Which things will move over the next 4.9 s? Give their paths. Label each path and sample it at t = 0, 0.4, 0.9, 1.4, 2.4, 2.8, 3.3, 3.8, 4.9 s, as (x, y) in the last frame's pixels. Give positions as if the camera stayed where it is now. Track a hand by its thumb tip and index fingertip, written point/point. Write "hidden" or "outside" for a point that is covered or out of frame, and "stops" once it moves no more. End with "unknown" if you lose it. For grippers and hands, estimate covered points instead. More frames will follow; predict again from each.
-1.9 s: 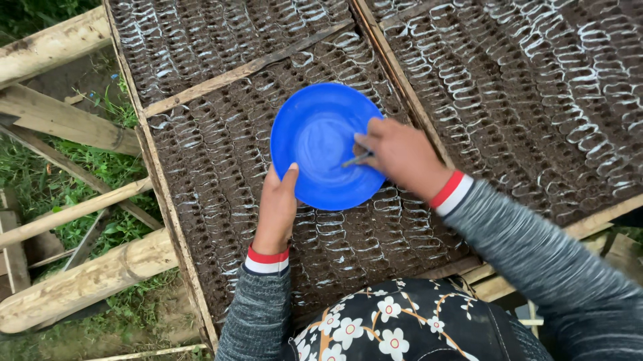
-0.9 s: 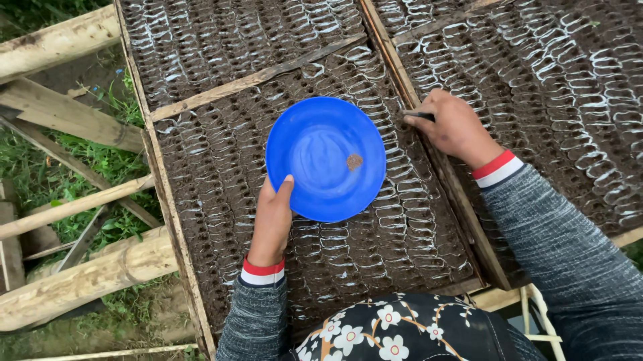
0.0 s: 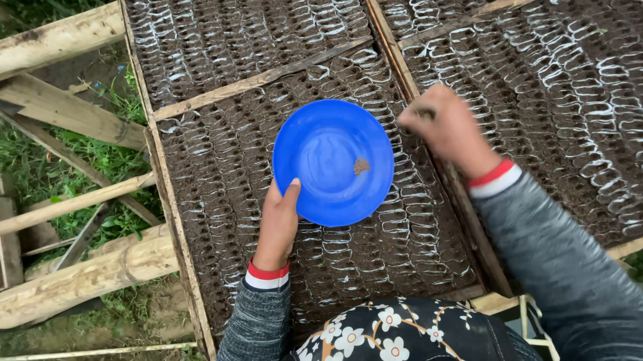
small dark planting stick: (425, 111) (425, 99) (418, 83) (359, 185) (410, 70) (357, 181) (389, 130) (403, 56) (353, 179)
right hand: (399, 122)/(405, 118) (411, 112)/(414, 105) (403, 93)/(404, 88) (366, 176)/(366, 170) (396, 76)/(404, 73) (356, 170)/(358, 159) (371, 141)/(368, 136) (387, 68)/(398, 68) (350, 162)/(360, 161)

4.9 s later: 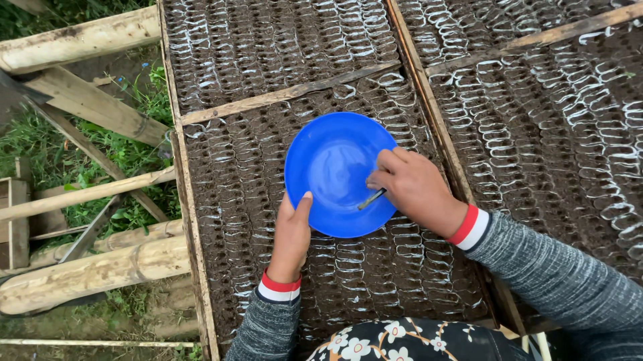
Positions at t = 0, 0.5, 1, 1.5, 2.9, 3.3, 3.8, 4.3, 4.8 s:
small dark planting stick: (372, 199) (380, 162) (427, 78) (416, 67) (369, 200) (400, 110) (386, 65) (392, 71) (396, 74)
right hand: (370, 181)/(380, 182) (371, 172)/(370, 165) (407, 88)/(415, 95) (408, 82)/(424, 82) (366, 185)/(377, 183) (374, 124)/(380, 118) (374, 81)/(382, 82) (380, 89)/(393, 88) (386, 91)/(396, 90)

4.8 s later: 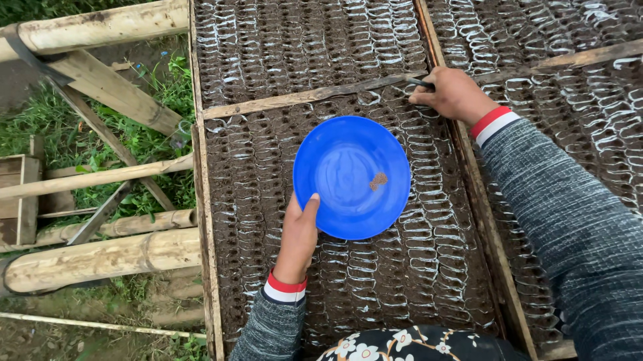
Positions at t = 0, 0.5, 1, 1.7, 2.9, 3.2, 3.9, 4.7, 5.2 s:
small dark planting stick: (421, 83) (418, 85) (384, 186) (420, 155) (389, 193) (383, 210) (444, 120) (440, 126) (419, 158)
right hand: (409, 99)/(420, 99) (409, 101)/(420, 99) (380, 196)/(380, 164) (396, 159)/(400, 161) (381, 200)/(381, 171) (385, 195)/(393, 192) (433, 129)/(439, 125) (432, 134)/(436, 132) (415, 165)/(408, 153)

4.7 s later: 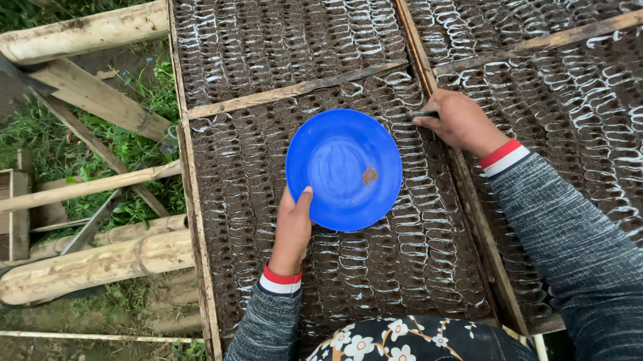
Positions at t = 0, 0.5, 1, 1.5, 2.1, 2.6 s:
blue plastic plate: (344, 169) (346, 171) (354, 179) (352, 177) stops
small dark planting stick: (424, 113) (405, 145) (376, 207) (430, 132) (430, 134) (433, 148)
left hand: (306, 183)/(295, 165) (308, 182)/(297, 166) (316, 187)/(308, 168) (312, 187)/(306, 169) (309, 185)/(301, 168) (309, 188)/(310, 170)
right hand: (417, 122)/(420, 120) (400, 152)/(394, 141) (377, 191)/(390, 192) (420, 140)/(426, 136) (420, 145)/(426, 141) (423, 155)/(425, 150)

